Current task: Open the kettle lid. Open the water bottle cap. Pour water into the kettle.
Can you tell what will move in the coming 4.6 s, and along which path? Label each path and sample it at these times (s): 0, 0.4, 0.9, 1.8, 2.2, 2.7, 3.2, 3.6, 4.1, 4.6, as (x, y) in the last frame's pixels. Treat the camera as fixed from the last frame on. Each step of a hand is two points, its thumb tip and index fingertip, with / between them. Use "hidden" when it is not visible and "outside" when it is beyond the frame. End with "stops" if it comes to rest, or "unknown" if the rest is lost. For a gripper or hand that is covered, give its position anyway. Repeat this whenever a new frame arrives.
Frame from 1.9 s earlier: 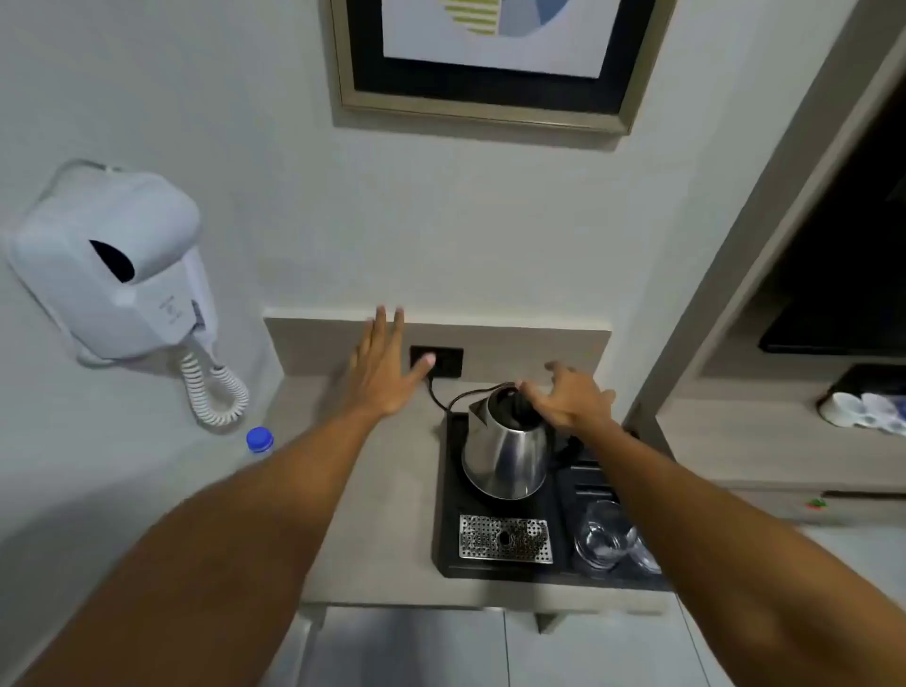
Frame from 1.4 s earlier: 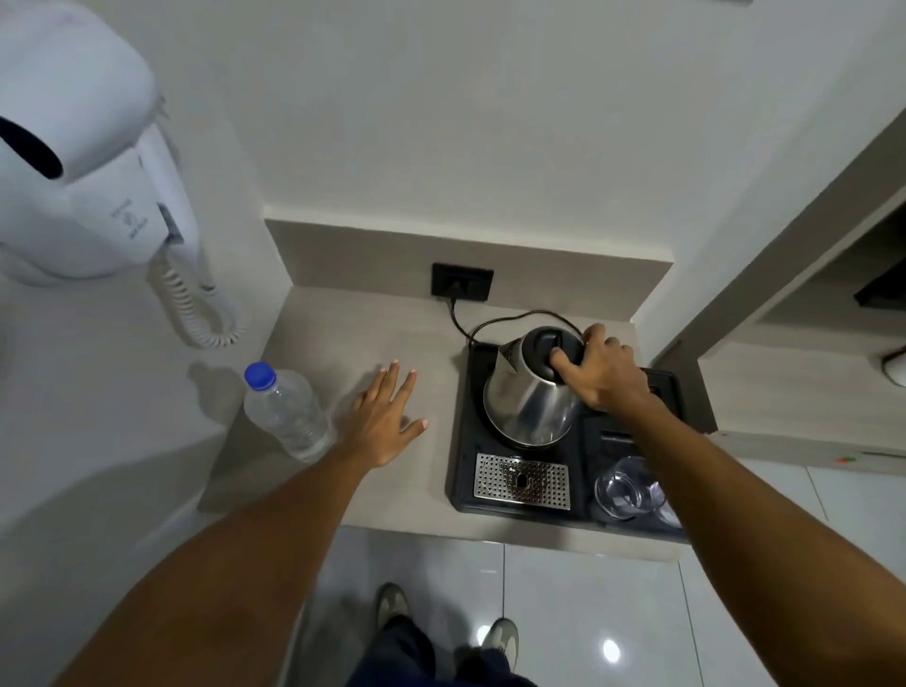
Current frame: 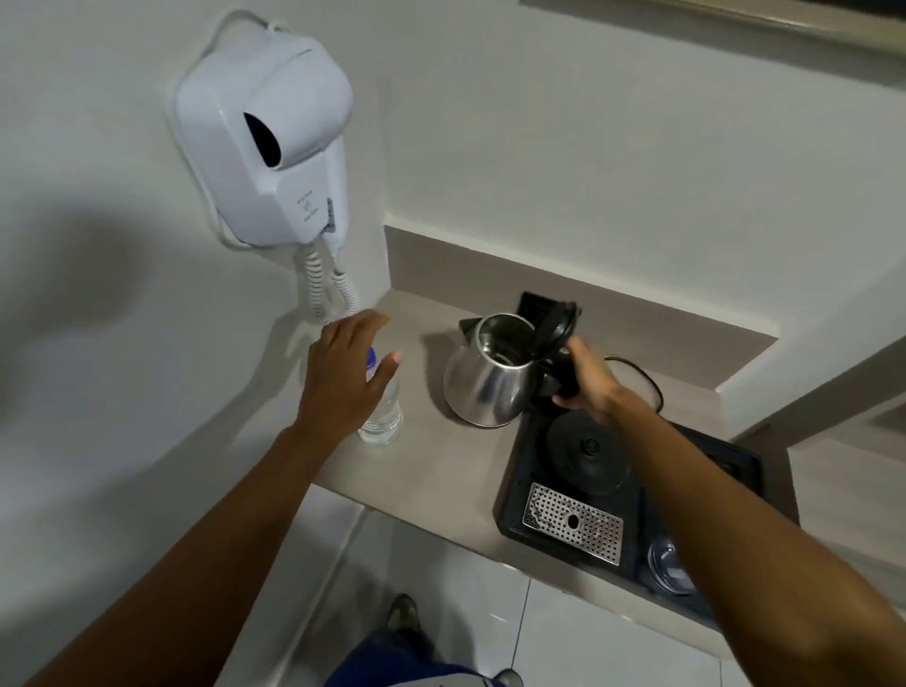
steel electric kettle: (497, 371) (465, 383) (464, 379) (462, 379) (463, 380) (469, 385) stops
clear plastic water bottle: (381, 411) (381, 411) (381, 411) (360, 379) (371, 381) (382, 396) (383, 405) (382, 402) (385, 400) (392, 401)
blue bottle cap: (369, 358) (360, 352) (447, 458) (442, 470) stops
left hand: (393, 351)/(384, 323) (367, 355)/(364, 341) (448, 464)/(450, 450) (399, 415)/(365, 370) (400, 409)/(376, 373) (420, 406)/(401, 370) (420, 411)/(399, 383) (421, 406)/(399, 375) (423, 403)/(399, 371) (424, 402)/(408, 369)
right hand: (551, 333)/(543, 349) (513, 349)/(517, 361) (516, 349)/(515, 363) (518, 347)/(517, 360) (518, 346)/(514, 355) (517, 347)/(515, 353) (515, 347)/(524, 350) stops

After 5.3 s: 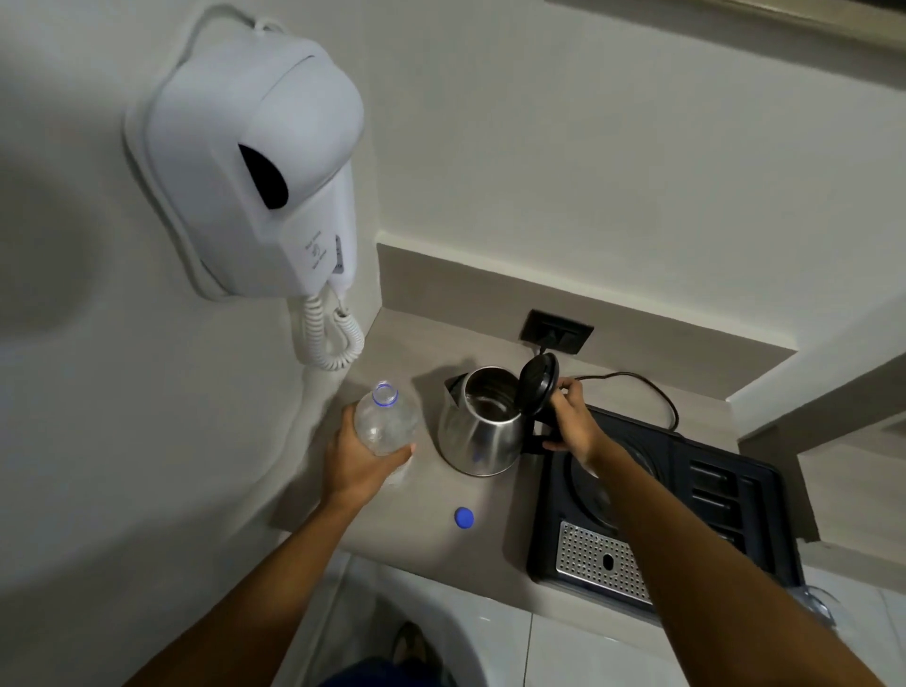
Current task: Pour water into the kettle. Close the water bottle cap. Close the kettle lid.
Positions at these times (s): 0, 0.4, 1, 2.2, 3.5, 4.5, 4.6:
steel electric kettle: (486, 422) (484, 422) (483, 423) (485, 424) (494, 430) (670, 484) (671, 482)
blue bottle cap: (464, 517) (464, 517) (473, 513) (388, 407) stops
left hand: (418, 449)/(379, 410) (435, 535)/(398, 503) (471, 504)/(480, 495) (411, 415)/(404, 375) (500, 427)/(487, 376) (696, 477)/(693, 422) (693, 475)/(687, 419)
right hand: (544, 383)/(546, 388) (545, 382)/(546, 389) (546, 381)/(545, 388) (538, 384)/(545, 385) (497, 393)/(537, 389) (718, 435)/(735, 457) (715, 431)/(734, 444)

